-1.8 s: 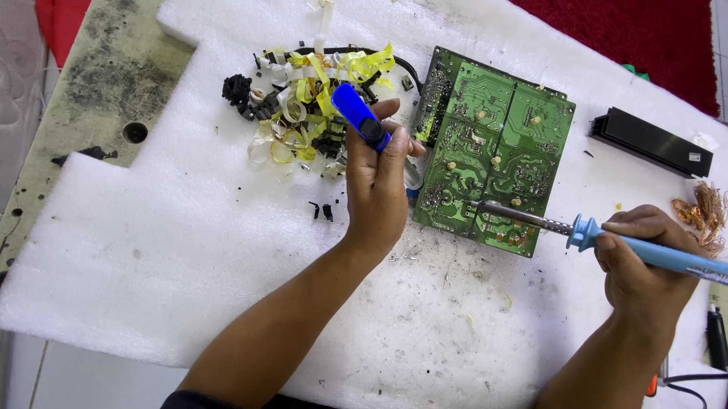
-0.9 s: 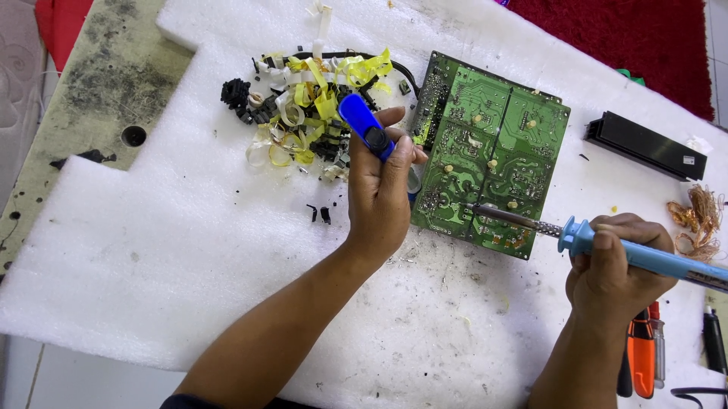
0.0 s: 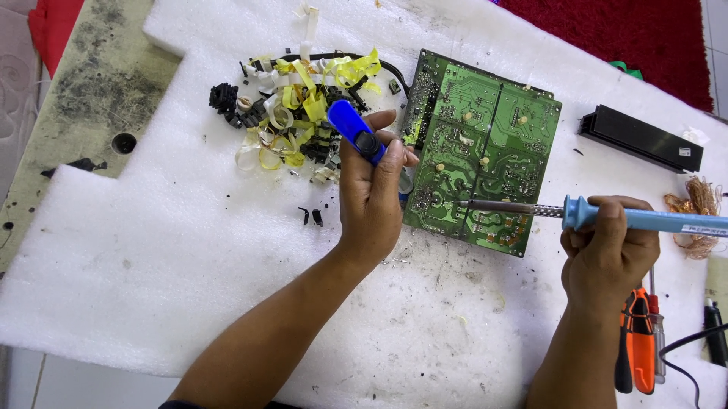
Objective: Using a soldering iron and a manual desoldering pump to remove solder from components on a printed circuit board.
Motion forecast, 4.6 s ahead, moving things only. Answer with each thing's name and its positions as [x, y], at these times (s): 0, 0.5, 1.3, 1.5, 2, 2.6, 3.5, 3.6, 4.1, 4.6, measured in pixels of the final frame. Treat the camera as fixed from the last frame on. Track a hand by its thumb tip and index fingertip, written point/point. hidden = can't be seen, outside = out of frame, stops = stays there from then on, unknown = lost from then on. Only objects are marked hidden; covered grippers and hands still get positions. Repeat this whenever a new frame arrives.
blue and silver desoldering pump: [372, 149] [369, 147] [368, 147] [368, 147] [369, 146] [372, 147] [375, 146] [375, 147] [363, 142] [356, 140]
soldering iron with light blue handle: [578, 214] [579, 208] [578, 209] [578, 209] [577, 208] [578, 212] [574, 179] [574, 180] [573, 177] [574, 183]
left hand: [395, 146]/[393, 121] [392, 146]/[391, 117] [392, 145]/[391, 116] [393, 145]/[391, 116] [393, 146]/[392, 117] [394, 146]/[393, 118] [397, 147]/[396, 124] [398, 146]/[395, 121] [386, 140]/[383, 112] [377, 136]/[374, 106]
right hand: [612, 200]/[593, 206] [623, 192]/[591, 201] [620, 192]/[589, 200] [622, 193]/[590, 200] [622, 193]/[591, 202] [610, 199]/[595, 202] [600, 154]/[587, 163] [599, 159]/[590, 160] [597, 154]/[585, 164] [597, 165]/[586, 170]

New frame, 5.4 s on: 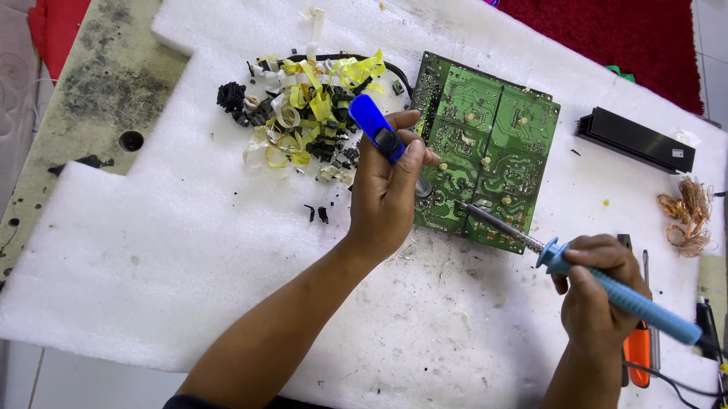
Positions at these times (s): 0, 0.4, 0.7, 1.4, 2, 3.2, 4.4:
blue and silver desoldering pump: [390, 147] [393, 145] [394, 146] [394, 145] [393, 145] [370, 136] [372, 138]
soldering iron with light blue handle: [555, 257] [509, 295] [485, 300] [546, 287] [543, 275] [544, 274] [563, 259]
left hand: [415, 149]/[416, 130] [417, 146]/[418, 124] [418, 148]/[419, 129] [418, 146]/[419, 121] [418, 146]/[418, 126] [393, 134]/[390, 105] [395, 135]/[389, 111]
right hand: [572, 265]/[572, 263] [513, 308]/[519, 308] [479, 316]/[486, 309] [572, 297]/[565, 289] [576, 283]/[561, 275] [581, 284]/[562, 273] [600, 255]/[587, 266]

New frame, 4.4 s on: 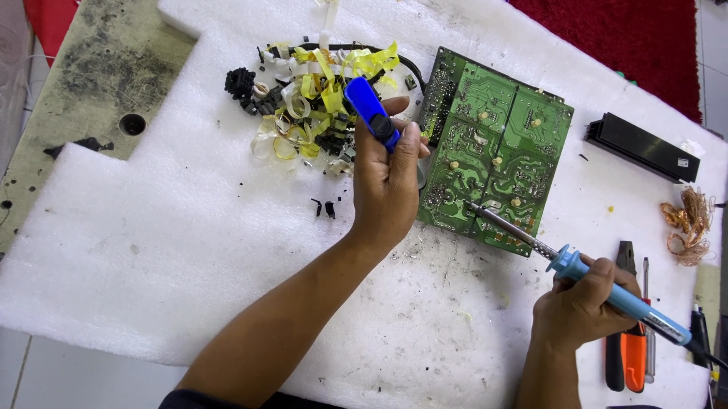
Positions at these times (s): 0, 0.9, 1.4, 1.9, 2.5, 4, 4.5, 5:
right hand: [606, 261]/[591, 272] [599, 266]/[586, 271] [600, 268]/[590, 270] [596, 276]/[588, 281] [605, 257]/[583, 264] [597, 259]/[588, 271] [597, 259]/[589, 266] [587, 243]/[585, 252]

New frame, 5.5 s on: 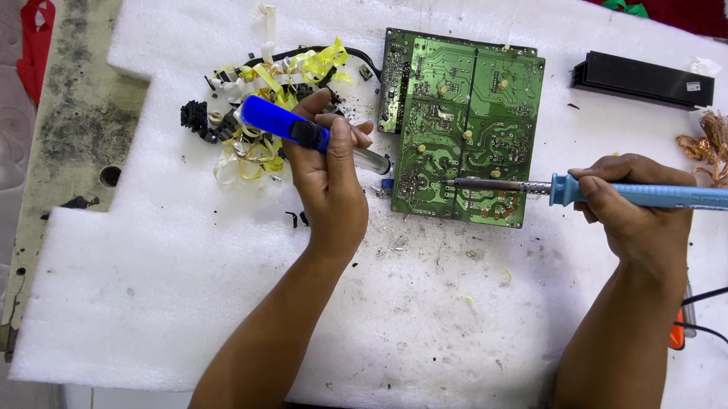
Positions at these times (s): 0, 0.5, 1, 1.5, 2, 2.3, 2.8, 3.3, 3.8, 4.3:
blue and silver desoldering pump: [317, 137] [346, 146] [352, 148] [366, 151] [375, 149] [381, 150] [286, 138] [305, 132] [319, 135] [319, 136]
soldering iron with light blue handle: [565, 190] [563, 184] [562, 184] [560, 194] [567, 190] [656, 157] [584, 167] [553, 171] [543, 174] [544, 173]
left hand: [340, 126]/[327, 100] [364, 137]/[356, 108] [368, 139]/[360, 111] [381, 144]/[374, 115] [392, 144]/[383, 115] [404, 144]/[403, 121] [259, 111]/[289, 90] [303, 118]/[305, 96] [333, 127]/[323, 98] [335, 128]/[324, 98]
right hand: [580, 179]/[580, 173] [580, 167]/[578, 181] [582, 165]/[582, 182] [575, 184]/[574, 182] [584, 177]/[584, 178] [714, 148]/[676, 155] [631, 149]/[599, 159] [598, 152]/[572, 161] [586, 151]/[560, 166] [584, 151]/[562, 165]

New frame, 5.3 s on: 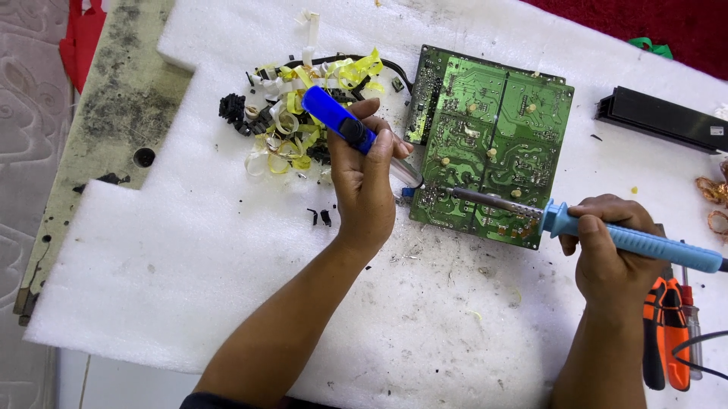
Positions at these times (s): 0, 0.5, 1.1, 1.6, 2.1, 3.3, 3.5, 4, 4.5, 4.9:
blue and silver desoldering pump: [364, 139] [360, 140] [388, 145] [345, 132] [318, 129] [359, 127] [357, 125] [357, 123] [413, 88] [421, 113]
soldering iron with light blue handle: [557, 219] [553, 224] [574, 213] [599, 207] [581, 206] [582, 206] [560, 206] [579, 202] [599, 191] [624, 213]
left hand: [382, 136]/[375, 107] [378, 135]/[370, 107] [406, 144]/[404, 116] [315, 122]/[368, 116] [308, 105]/[304, 72] [373, 119]/[359, 89] [372, 120]/[358, 83] [373, 119]/[366, 88] [443, 88]/[435, 45] [452, 114]/[443, 77]
right hand: [584, 217]/[580, 215] [579, 223]/[573, 219] [609, 204]/[597, 209] [646, 197]/[625, 206] [624, 195]/[605, 201] [619, 199]/[606, 201] [593, 194]/[579, 201] [616, 187]/[599, 196] [640, 175]/[619, 185] [685, 182]/[638, 201]

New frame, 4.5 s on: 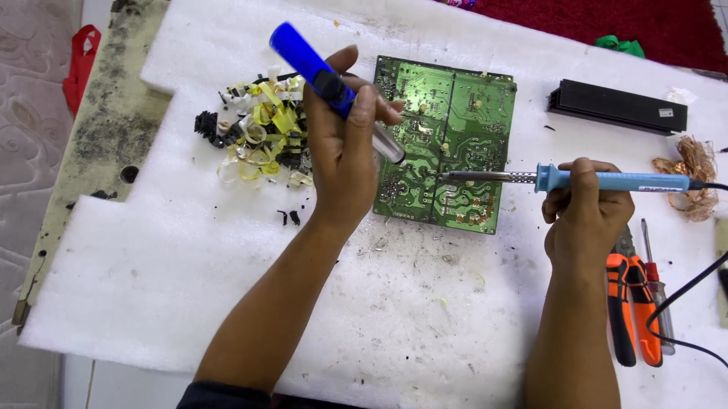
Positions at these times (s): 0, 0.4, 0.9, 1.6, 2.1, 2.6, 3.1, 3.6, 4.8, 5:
blue and silver desoldering pump: [340, 98] [354, 120] [370, 132] [365, 129] [373, 133] [371, 133] [371, 134] [372, 134] [377, 136] [379, 137]
soldering iron with light blue handle: [548, 178] [573, 197] [582, 196] [544, 196] [543, 196] [545, 204] [543, 222] [545, 219] [543, 228] [542, 229]
left hand: [367, 96]/[356, 56] [382, 119]/[372, 84] [399, 132]/[388, 97] [391, 125]/[383, 94] [400, 131]/[392, 97] [400, 132]/[392, 98] [398, 132]/[390, 98] [399, 134]/[392, 99] [407, 137]/[398, 101] [409, 138]/[401, 104]
right hand: [582, 160]/[566, 171] [622, 163]/[584, 185] [633, 163]/[596, 184] [586, 167]/[558, 187] [582, 169]/[557, 187] [575, 186]/[561, 192] [571, 218]/[558, 214] [574, 215]/[558, 211] [567, 228]/[554, 222] [569, 226]/[553, 223]

